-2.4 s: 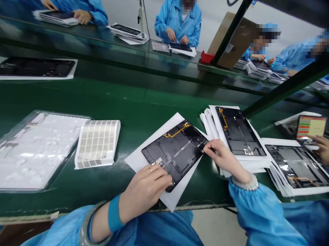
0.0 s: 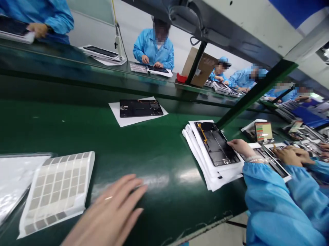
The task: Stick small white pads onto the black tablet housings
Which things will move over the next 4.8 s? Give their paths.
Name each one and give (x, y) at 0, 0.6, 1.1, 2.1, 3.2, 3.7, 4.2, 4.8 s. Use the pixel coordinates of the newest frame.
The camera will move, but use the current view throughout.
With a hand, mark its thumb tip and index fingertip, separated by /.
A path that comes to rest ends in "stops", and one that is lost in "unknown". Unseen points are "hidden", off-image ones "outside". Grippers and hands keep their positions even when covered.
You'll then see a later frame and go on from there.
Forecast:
black tablet housing on white liner: (216, 143) (220, 142) (204, 152) (161, 188) stops
sheet of small adhesive pads: (58, 189) (58, 189) (58, 189) (61, 189) (66, 191) (67, 190) (69, 194) (69, 194)
left hand: (133, 214)/(140, 190) (144, 121)/(137, 121) (168, 170)/(176, 180) (63, 223)/(65, 201) (73, 208)/(70, 209) (79, 210)/(69, 211) (128, 217)/(134, 212) (132, 214)/(141, 207)
right hand: (229, 143)/(230, 148) (231, 140)/(231, 141) (218, 153)/(209, 147) unknown

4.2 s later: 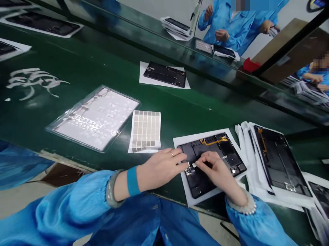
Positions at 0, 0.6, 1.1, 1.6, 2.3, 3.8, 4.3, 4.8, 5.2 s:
left hand: (181, 167)/(183, 166) (182, 167)/(186, 166) (181, 167)/(185, 166) (184, 172)/(190, 165) (188, 170)/(188, 165) (81, 114)/(78, 119) (81, 109)/(80, 116) (92, 128)/(96, 134) (95, 132)/(96, 133)
right hand: (196, 160)/(198, 165) (192, 159)/(192, 165) (192, 160)/(191, 165) (192, 160)/(192, 165) (201, 150)/(201, 154) unknown

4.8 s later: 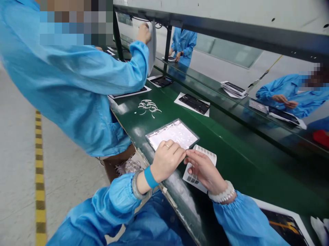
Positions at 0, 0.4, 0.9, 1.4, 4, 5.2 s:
left hand: (186, 151)/(182, 154) (187, 155)/(183, 155) (181, 151)/(181, 152) (199, 165)/(197, 162) unknown
right hand: (186, 151)/(185, 154) (184, 147)/(183, 151) (179, 151)/(180, 156) (199, 163)/(199, 168) outside outside

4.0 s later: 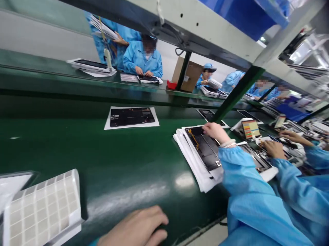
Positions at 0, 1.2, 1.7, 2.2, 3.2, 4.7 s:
black tablet housing on white liner: (207, 147) (209, 139) (143, 197) (137, 200) stops
sheet of small adhesive pads: (44, 210) (44, 210) (44, 210) (47, 216) (56, 212) (50, 218)
right hand: (200, 129)/(200, 133) (218, 136)/(212, 137) (163, 196)/(172, 198) unknown

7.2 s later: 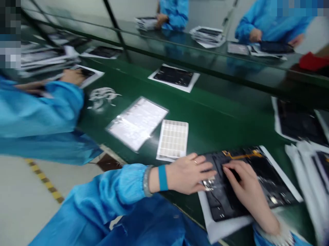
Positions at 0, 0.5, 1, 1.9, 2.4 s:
left hand: (210, 193)/(217, 176) (114, 123)/(112, 126) (114, 118)/(117, 121) (134, 145)/(138, 140) (144, 134)/(149, 124)

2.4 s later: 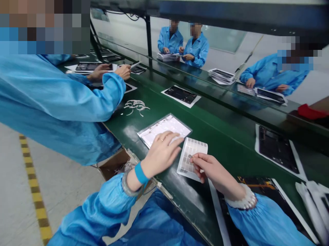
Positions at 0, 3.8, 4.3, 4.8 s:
left hand: (178, 147)/(182, 140) (189, 171)/(190, 168) (197, 167)/(191, 168) (202, 173)/(201, 169)
right hand: (190, 159)/(192, 164) (250, 211)/(248, 207) (200, 168)/(196, 168) (252, 184)/(250, 188)

